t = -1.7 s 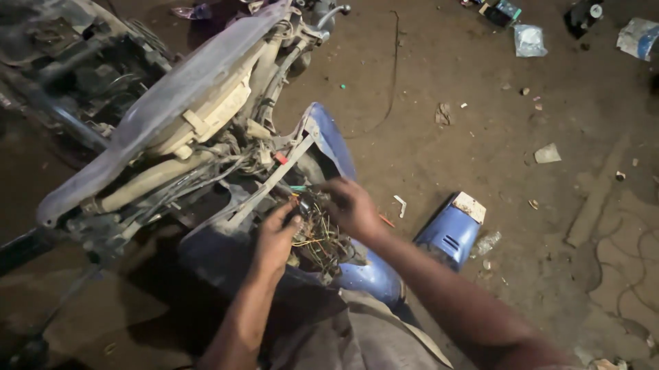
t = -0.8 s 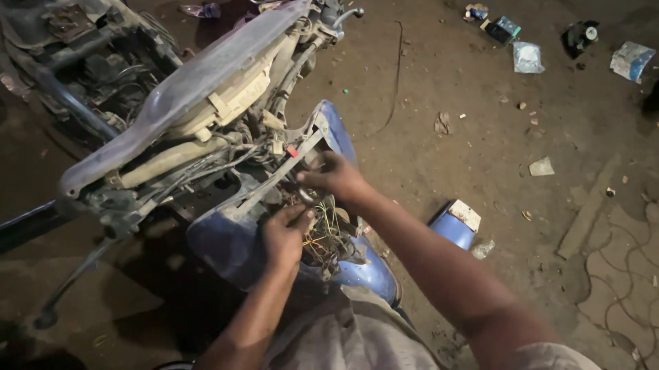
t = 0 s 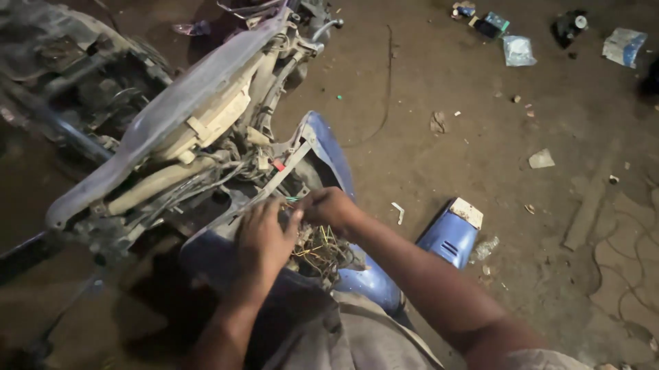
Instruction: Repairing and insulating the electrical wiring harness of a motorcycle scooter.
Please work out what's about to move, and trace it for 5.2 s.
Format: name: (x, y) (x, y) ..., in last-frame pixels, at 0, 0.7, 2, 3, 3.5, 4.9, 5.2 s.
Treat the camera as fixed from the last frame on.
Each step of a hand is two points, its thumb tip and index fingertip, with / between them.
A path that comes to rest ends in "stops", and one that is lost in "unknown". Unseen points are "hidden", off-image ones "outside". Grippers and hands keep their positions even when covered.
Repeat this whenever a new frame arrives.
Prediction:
bundle of multicolored wires: (318, 245) (314, 241) (320, 233) (315, 230) (325, 222) (327, 240) (330, 241)
left hand: (298, 211)/(282, 201) (303, 206)/(298, 208) (298, 310)/(294, 307) (281, 247)/(282, 249) (297, 229)/(319, 209) (316, 218)/(317, 214) (320, 216)/(320, 214)
right hand: (302, 217)/(298, 213) (300, 212)/(298, 209) (312, 194)/(314, 178) (356, 231)/(353, 224) (319, 255)/(314, 245) (334, 225)/(331, 226) (327, 223)/(330, 215)

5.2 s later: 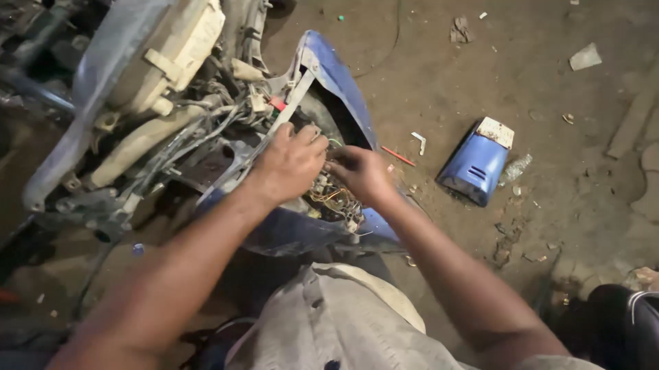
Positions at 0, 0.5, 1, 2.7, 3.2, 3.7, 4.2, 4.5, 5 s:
black electrical tape roll: hidden (328, 295) hidden hidden hidden (205, 176) (205, 149) (225, 143) (195, 163)
bundle of multicolored wires: (328, 187) (322, 188) (322, 192) (275, 199) (275, 199) (275, 199) (275, 199) (275, 199) (292, 189)
left hand: (314, 161)/(315, 159) (305, 161)/(304, 156) (324, 180)/(311, 147) outside unknown
right hand: (325, 168)/(328, 159) (318, 167)/(320, 159) (317, 177)/(313, 160) unknown

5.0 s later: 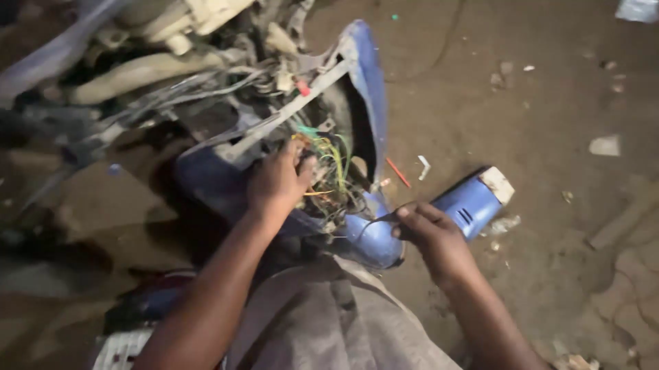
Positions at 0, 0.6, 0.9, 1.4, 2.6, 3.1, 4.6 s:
black electrical tape roll: (248, 116) (248, 116) (248, 116) (266, 103) (255, 101) stops
strip of black tape: (376, 221) (382, 213) (386, 210) (389, 214) (420, 234) (404, 222) (336, 147)
left hand: (314, 159)/(305, 148) (296, 167)/(301, 144) (295, 157)/(311, 138) (259, 120)/(272, 87) (400, 225)/(401, 218) (326, 201)/(326, 188) (294, 163)/(306, 162)
right hand: (406, 211)/(398, 216) (409, 211)/(400, 215) (411, 208)/(405, 217) (414, 211)/(404, 215) (447, 229)/(435, 203) (402, 210)/(398, 192) (337, 150)/(344, 135)

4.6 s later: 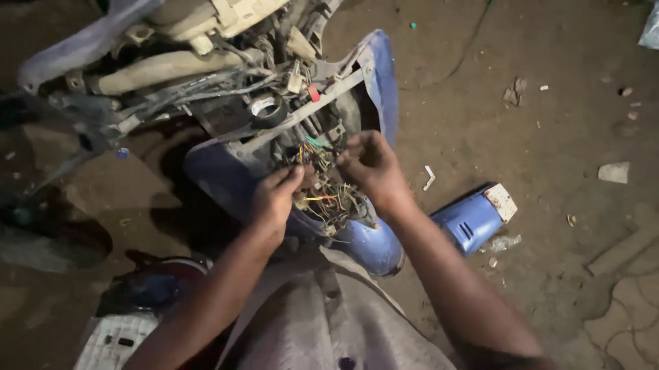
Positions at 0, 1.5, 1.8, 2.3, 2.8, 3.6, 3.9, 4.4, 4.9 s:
strip of black tape: (338, 156) (297, 169) hidden hidden hidden hidden hidden hidden hidden
bundle of multicolored wires: (322, 183) (317, 199) (320, 202) (321, 197) (319, 197) (319, 204) (325, 201) (321, 204) (325, 199)
left hand: (297, 168)/(308, 168) (299, 179)/(300, 179) (302, 182)/(303, 178) (299, 181)/(302, 178) (293, 183)/(298, 178) (300, 179)/(305, 179) (294, 180)/(306, 175) (298, 188)/(292, 179) (304, 177)/(309, 179)
right hand: (339, 159)/(347, 146) (304, 161)/(299, 157) (319, 170)/(297, 162) (308, 163)/(308, 147) (308, 174)/(303, 152) (296, 164)/(287, 148) (319, 174)/(299, 171) (317, 175)/(296, 174) (314, 170)/(305, 157)

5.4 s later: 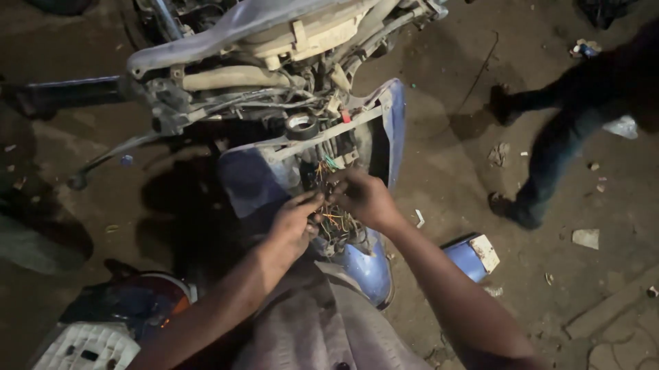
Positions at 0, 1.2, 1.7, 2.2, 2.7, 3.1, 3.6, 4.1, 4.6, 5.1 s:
bundle of multicolored wires: (335, 213) (334, 217) (333, 213) (328, 210) (330, 214) (333, 214) (334, 201) (333, 202) (332, 195) (334, 197)
left hand: (320, 197)/(323, 193) (325, 203)/(320, 199) (324, 205)/(326, 198) (322, 207)/(315, 199) (322, 200)/(312, 195) (323, 200)/(314, 196) (313, 193)/(313, 187) (326, 193)/(318, 194) (317, 190)/(312, 192) (324, 214)/(319, 185)
right hand: (334, 200)/(332, 181) (330, 191)/(343, 183) (331, 198)/(336, 184) (325, 202)/(321, 188) (332, 204)/(318, 189) (331, 192)/(320, 188) (350, 180)/(348, 166) (335, 194)/(340, 181) (348, 182)/(347, 180) (336, 187)/(339, 184)

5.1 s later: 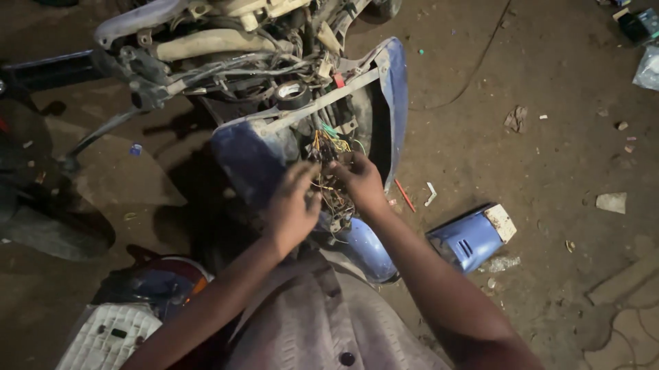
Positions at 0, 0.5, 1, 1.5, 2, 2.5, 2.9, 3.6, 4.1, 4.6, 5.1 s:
left hand: (320, 193)/(312, 163) (327, 162)/(311, 155) (321, 165)/(319, 169) (315, 168)/(317, 167) (309, 173)/(314, 170) (309, 173)/(313, 173) (311, 174)/(316, 172) (315, 167)/(318, 172) (312, 168)/(311, 169) (312, 180)/(324, 149) (337, 166)/(322, 151)
right hand: (332, 165)/(336, 162) (331, 175)/(329, 165) (347, 179)/(346, 169) (357, 149)/(358, 150) (362, 143)/(362, 140) (353, 151)/(356, 146) (346, 167)/(350, 163) (367, 161)/(365, 153) (341, 149)/(339, 143) (345, 155)/(345, 145) (341, 168)/(345, 148)

